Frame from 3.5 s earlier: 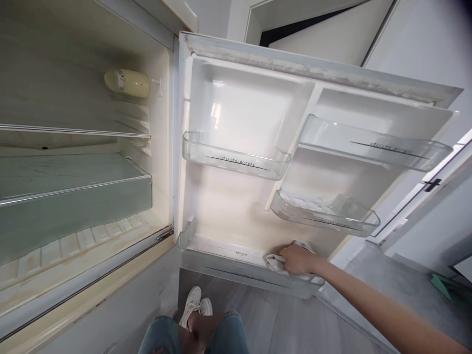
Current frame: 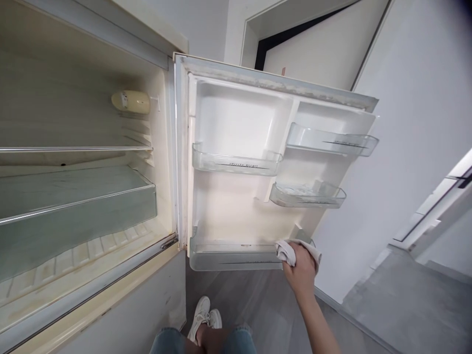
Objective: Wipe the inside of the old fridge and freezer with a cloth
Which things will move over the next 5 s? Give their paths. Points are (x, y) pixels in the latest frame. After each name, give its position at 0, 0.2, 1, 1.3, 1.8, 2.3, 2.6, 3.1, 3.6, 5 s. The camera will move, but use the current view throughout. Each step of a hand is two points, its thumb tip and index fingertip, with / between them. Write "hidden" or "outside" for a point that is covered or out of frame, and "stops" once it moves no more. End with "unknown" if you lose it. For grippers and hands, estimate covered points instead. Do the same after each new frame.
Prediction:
white cleaning cloth: (295, 253) (323, 261) (273, 256) (227, 258) (268, 261) (310, 257) (259, 266) (213, 264) (208, 273) hidden
right hand: (287, 256)/(286, 245) (316, 257)/(313, 252) (259, 265)/(271, 245) (215, 271)/(217, 248) (262, 274)/(263, 255) (302, 254)/(302, 249) (251, 276)/(267, 261) (195, 278)/(192, 257) (195, 285)/(187, 270) unknown

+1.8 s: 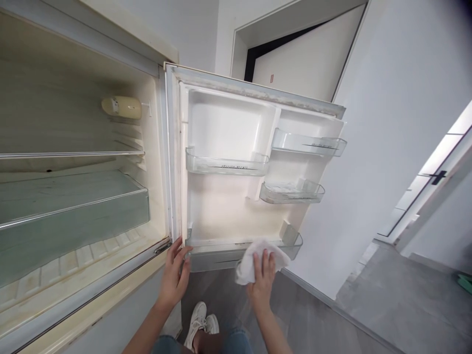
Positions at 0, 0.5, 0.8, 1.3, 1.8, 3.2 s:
white cleaning cloth: (261, 261) (301, 255) (253, 265) (207, 266) (202, 275) hidden
left hand: (187, 260)/(192, 248) (189, 259)/(194, 247) (190, 259)/(195, 247) (176, 259)/(182, 247) (171, 267)/(177, 254) (198, 267)/(201, 248)
right hand: (255, 273)/(256, 254) (293, 251)/(293, 248) (245, 276)/(260, 260) (190, 281)/(186, 260) (189, 289)/(182, 274) unknown

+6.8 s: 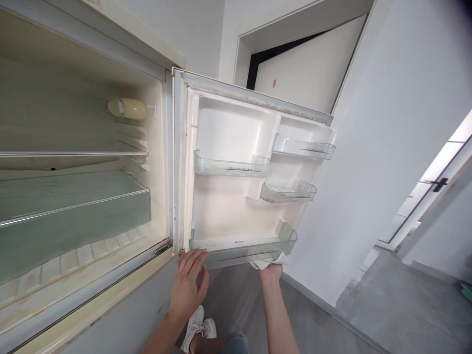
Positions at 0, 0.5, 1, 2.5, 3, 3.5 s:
white cleaning cloth: (268, 260) (220, 264) hidden (246, 282) (233, 285) (219, 289)
white fridge door with clear shelves: (249, 175) (251, 174) (250, 175) (255, 176) (260, 179) (262, 179)
left hand: (203, 269)/(210, 253) (206, 267)/(213, 263) (202, 270)/(208, 269) (195, 274)/(202, 274) (193, 276)/(199, 274) (189, 276)/(197, 275)
right hand: (279, 247)/(268, 236) (222, 255)/(211, 254) unknown

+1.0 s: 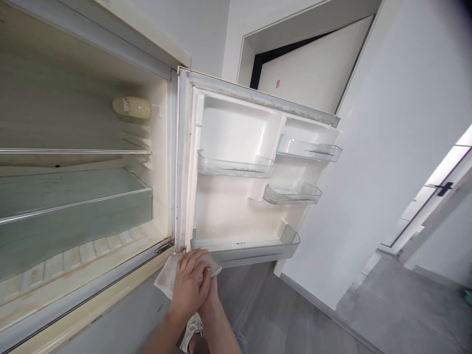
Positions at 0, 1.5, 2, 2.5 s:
white cleaning cloth: hidden (248, 283) (235, 286) (221, 289)
white fridge door with clear shelves: (254, 175) (259, 176) (263, 179) (266, 180)
left hand: (204, 269)/(210, 269) (198, 274)/(204, 274) (195, 276)/(202, 273) (192, 276)/(199, 275)

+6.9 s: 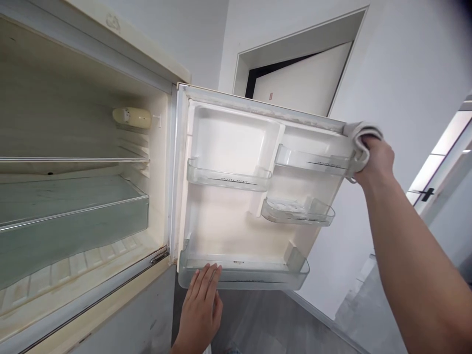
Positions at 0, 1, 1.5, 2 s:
white cleaning cloth: (361, 144) (310, 275) (322, 266) (385, 138)
right hand: (362, 136)/(356, 130) (306, 261)/(302, 261) (316, 257)/(321, 261) (407, 126)/(401, 118)

